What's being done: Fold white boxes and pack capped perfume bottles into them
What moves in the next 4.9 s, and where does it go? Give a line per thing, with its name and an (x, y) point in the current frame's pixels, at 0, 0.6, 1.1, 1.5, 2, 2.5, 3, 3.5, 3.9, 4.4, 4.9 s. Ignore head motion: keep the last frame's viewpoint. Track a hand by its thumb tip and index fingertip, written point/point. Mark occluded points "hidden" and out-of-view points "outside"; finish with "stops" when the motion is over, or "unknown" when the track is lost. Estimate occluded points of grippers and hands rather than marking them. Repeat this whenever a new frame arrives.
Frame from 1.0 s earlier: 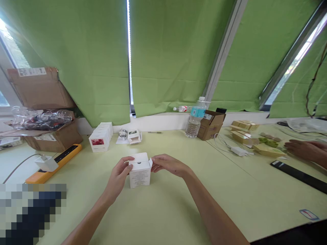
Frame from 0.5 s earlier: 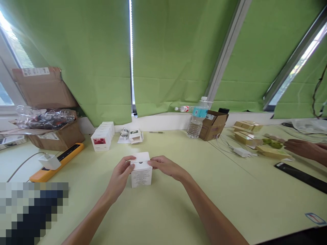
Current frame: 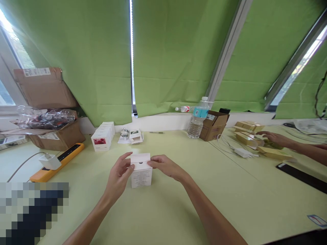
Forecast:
left hand: (134, 164)/(132, 153) (134, 164)/(133, 154) (134, 164)/(133, 154) (134, 165)/(135, 161) (133, 165)/(136, 163) (131, 168)/(136, 165) (135, 167)/(137, 165) (135, 168)/(138, 167) (136, 168)/(138, 170) (135, 165)/(137, 163) (135, 166)/(138, 163)
right hand: (149, 163)/(146, 168) (150, 163)/(146, 164) (149, 163)/(145, 162) (148, 164)/(145, 160) (150, 165)/(146, 162) (150, 166)/(146, 163) stops

